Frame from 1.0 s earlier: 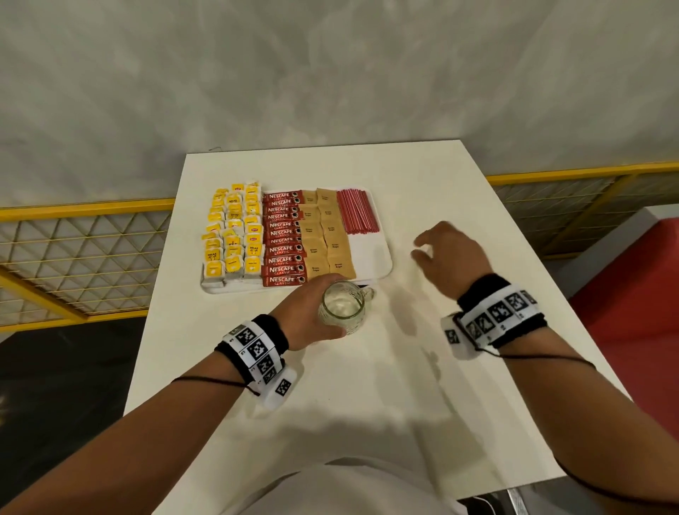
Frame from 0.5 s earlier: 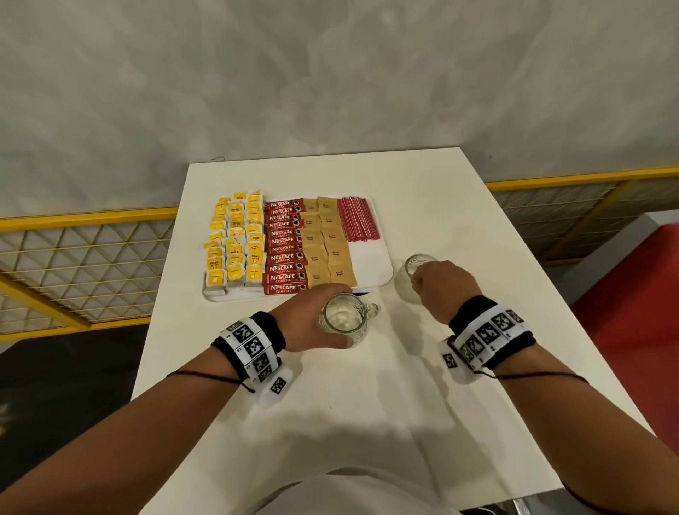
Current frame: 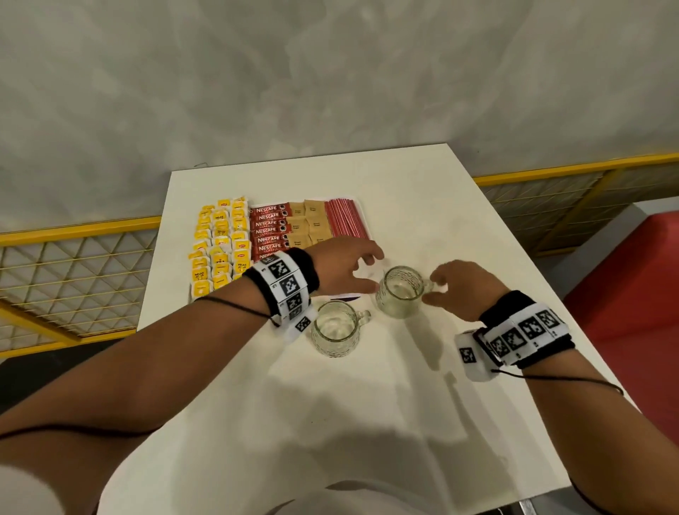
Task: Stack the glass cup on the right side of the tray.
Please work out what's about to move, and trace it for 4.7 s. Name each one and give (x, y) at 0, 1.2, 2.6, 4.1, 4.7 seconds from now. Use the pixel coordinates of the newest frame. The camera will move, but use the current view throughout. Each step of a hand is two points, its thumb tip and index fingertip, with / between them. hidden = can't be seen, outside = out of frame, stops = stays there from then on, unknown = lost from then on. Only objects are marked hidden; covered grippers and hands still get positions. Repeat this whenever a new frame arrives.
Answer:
clear glass mug with handle: (336, 328) (336, 328) (337, 329) (400, 237) (402, 232)
clear glass mug with handle: (401, 292) (389, 208) (389, 199) stops
left hand: (378, 285)/(380, 256) (384, 216)/(378, 193) (335, 333)/(338, 292) (396, 245)/(386, 211) (397, 239)/(390, 214)
right hand: (424, 297)/(433, 281) (415, 205)/(407, 200) (365, 306)/(353, 295) (427, 230)/(421, 221) (431, 226)/(422, 218)

